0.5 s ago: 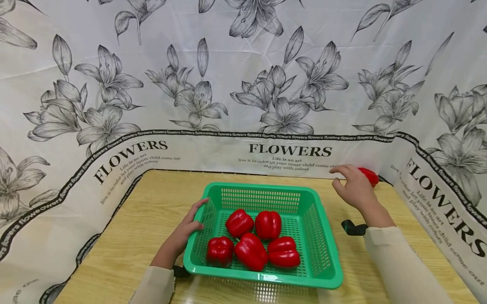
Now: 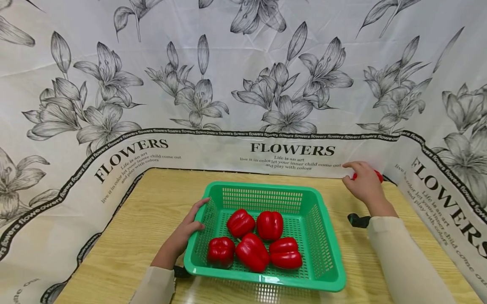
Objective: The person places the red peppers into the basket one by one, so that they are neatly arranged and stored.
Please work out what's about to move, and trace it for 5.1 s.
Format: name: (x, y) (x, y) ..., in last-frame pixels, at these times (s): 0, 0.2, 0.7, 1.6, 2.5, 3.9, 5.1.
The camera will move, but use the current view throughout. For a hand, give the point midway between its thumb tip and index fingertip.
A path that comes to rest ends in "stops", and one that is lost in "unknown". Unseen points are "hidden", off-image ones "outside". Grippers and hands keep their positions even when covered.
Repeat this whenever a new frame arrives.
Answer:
red bell pepper: (370, 176) (362, 175) (361, 175) (363, 177) (366, 181) (360, 194) (347, 200)
right hand: (352, 172) (355, 173) (363, 175) (369, 176) (372, 181) (368, 187) (353, 192)

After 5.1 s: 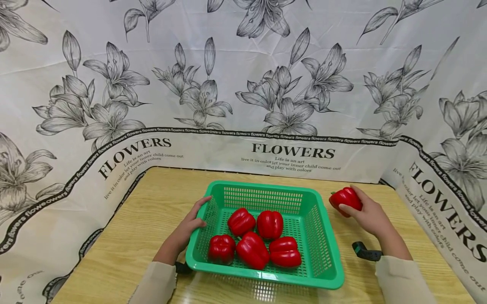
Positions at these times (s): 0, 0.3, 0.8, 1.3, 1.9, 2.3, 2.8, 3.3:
red bell pepper: (345, 201) (344, 201) (343, 199) (329, 201) (316, 208) (310, 213) (304, 221) (293, 224)
right hand: (352, 194) (350, 194) (351, 193) (336, 198) (323, 206) (315, 211) (306, 221) (308, 222)

